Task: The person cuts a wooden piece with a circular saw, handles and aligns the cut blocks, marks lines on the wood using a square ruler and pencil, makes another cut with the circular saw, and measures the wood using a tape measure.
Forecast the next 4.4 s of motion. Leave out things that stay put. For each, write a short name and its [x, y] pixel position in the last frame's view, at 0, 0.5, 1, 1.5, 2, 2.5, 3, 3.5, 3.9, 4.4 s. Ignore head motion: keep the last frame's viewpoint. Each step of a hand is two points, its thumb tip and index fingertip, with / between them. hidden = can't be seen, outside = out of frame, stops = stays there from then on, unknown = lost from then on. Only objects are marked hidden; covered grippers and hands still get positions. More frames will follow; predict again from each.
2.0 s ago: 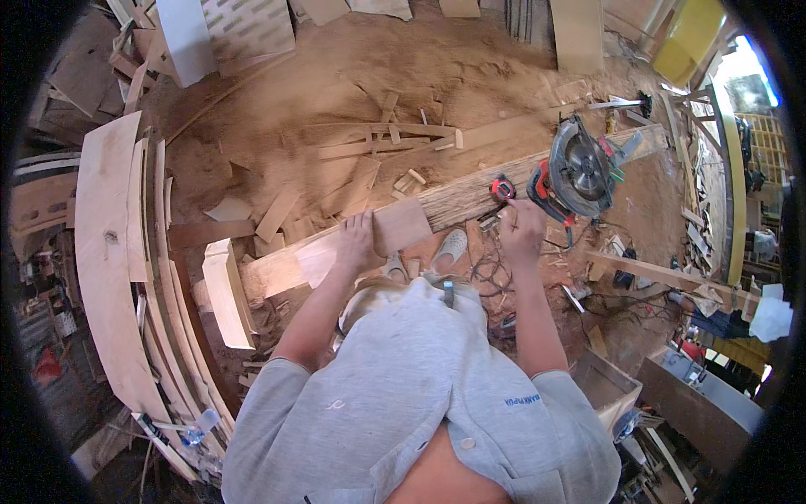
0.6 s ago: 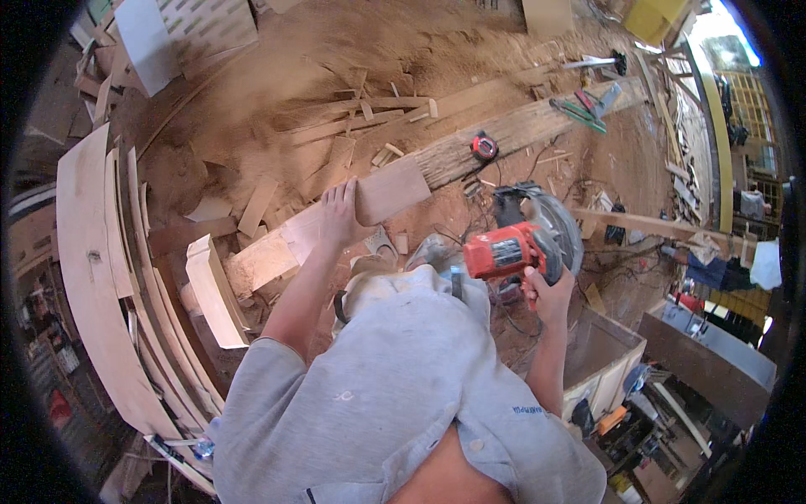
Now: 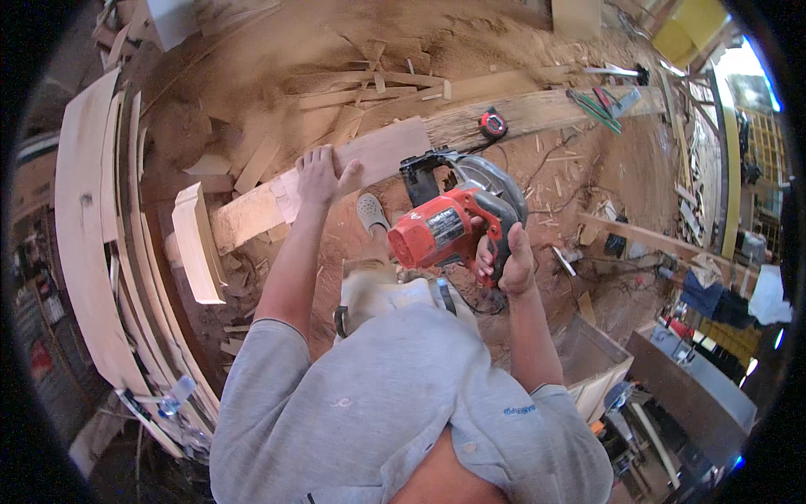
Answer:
red circular saw: [460, 220] [452, 210] [449, 211] [442, 204] stops
right hand: [524, 224]/[478, 224] [521, 205]/[471, 206] [516, 202]/[475, 213] [490, 202]/[477, 208] [492, 202]/[482, 210] [494, 203]/[483, 211] [492, 202]/[482, 210] stops

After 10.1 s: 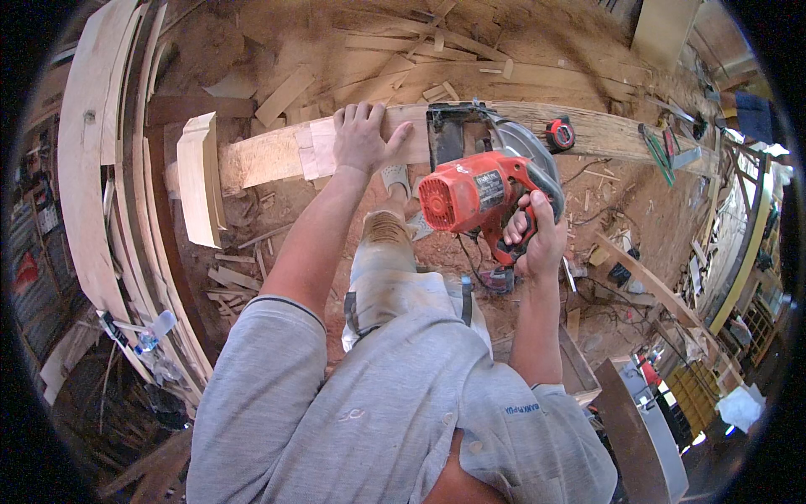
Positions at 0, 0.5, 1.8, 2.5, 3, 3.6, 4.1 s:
pinkish wooden board: [392, 137] [391, 139] [387, 145] [388, 148] [387, 151] [386, 153] [386, 157]
left hand: [409, 128]/[382, 108] [408, 131]/[381, 113] [405, 138]/[378, 117] [404, 142]/[377, 118] [405, 146]/[377, 123] [403, 150]/[375, 124] [403, 153]/[375, 127]

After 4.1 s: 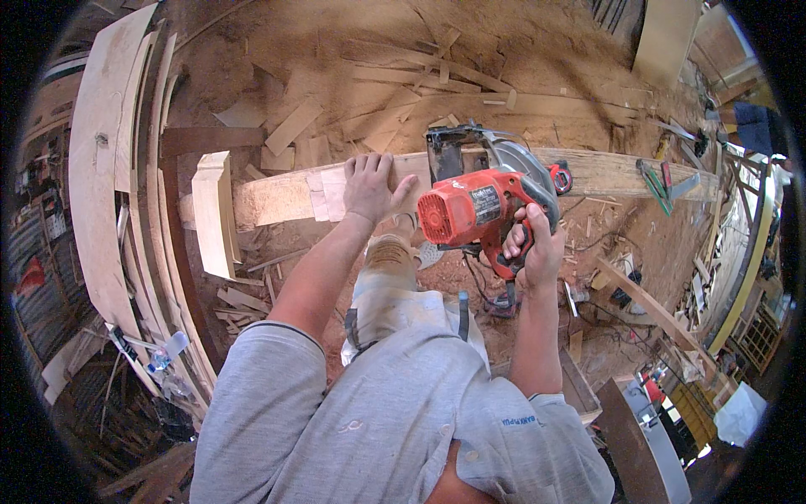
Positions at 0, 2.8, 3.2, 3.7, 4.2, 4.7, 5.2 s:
red circular saw: [485, 199] [483, 230] [487, 237] [485, 255] [495, 289] [579, 315] [653, 197]
right hand: [533, 206]/[520, 214] [538, 214]/[521, 221] [537, 224]/[522, 231] [535, 250]/[519, 252] [530, 291]/[519, 287] [560, 321]/[567, 310] [605, 199]/[624, 187]

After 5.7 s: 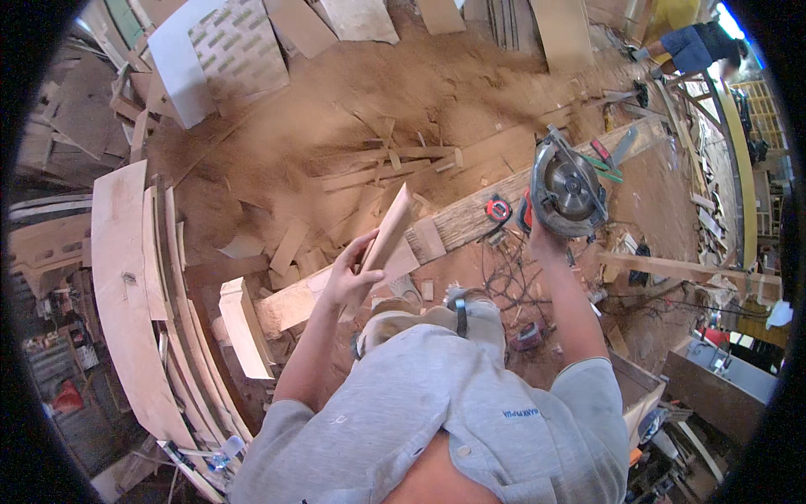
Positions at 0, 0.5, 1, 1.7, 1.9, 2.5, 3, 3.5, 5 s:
pinkish wooden board: [382, 243] [403, 263] [437, 294] [361, 300] [366, 281] [376, 261] [369, 255] [326, 341] [236, 336]
left hand: [388, 280]/[376, 235] [372, 319]/[420, 247] [419, 356]/[431, 277] [377, 314]/[332, 291] [377, 296]/[346, 263] [378, 251]/[377, 242] [380, 271]/[369, 232] [358, 342]/[309, 336] [366, 422]/[359, 431]
right hand: [532, 212]/[535, 193] [533, 211]/[532, 191] [538, 216]/[527, 195] [532, 230]/[541, 199] [530, 240]/[543, 208] [490, 249]/[499, 223] [459, 258]/[457, 229] [452, 270]/[444, 245] [352, 349]/[338, 348]

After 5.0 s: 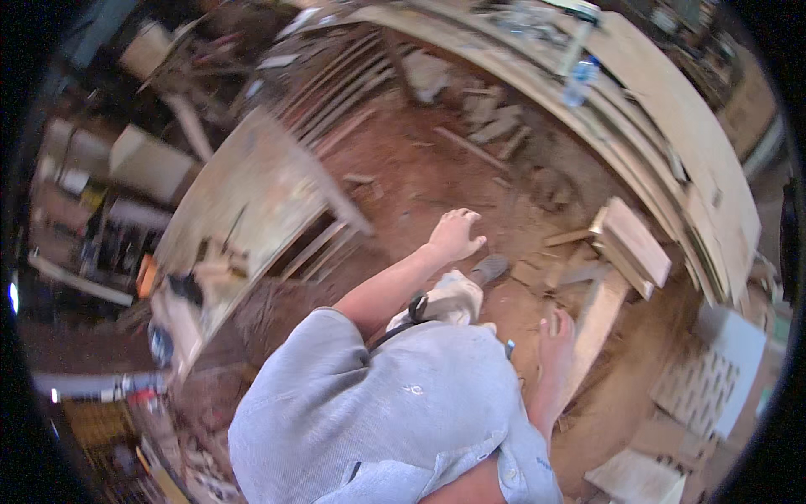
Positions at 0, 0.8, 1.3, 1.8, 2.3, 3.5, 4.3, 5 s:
pale wooden block: hidden [220, 279] [226, 270] [232, 179] [516, 407] [597, 329] [631, 358] [605, 326]
pale wooden block: hidden [216, 266] [226, 257] [250, 185] [548, 425] [592, 475] [590, 457] [549, 416]
left hand: [484, 243]/[478, 221] [247, 281]/[246, 292] [233, 267]/[233, 268] [259, 228]/[277, 195] [445, 413]/[503, 368] [571, 314]/[603, 316] [571, 436]/[582, 437] [587, 378]/[593, 375]
right hand: [546, 324]/[557, 314] [404, 299]/[410, 279] [376, 287]/[386, 272] [329, 255]/[350, 228] [482, 405]/[511, 351] [553, 476]/[583, 445] [567, 457]/[571, 454] [531, 435]/[528, 434]

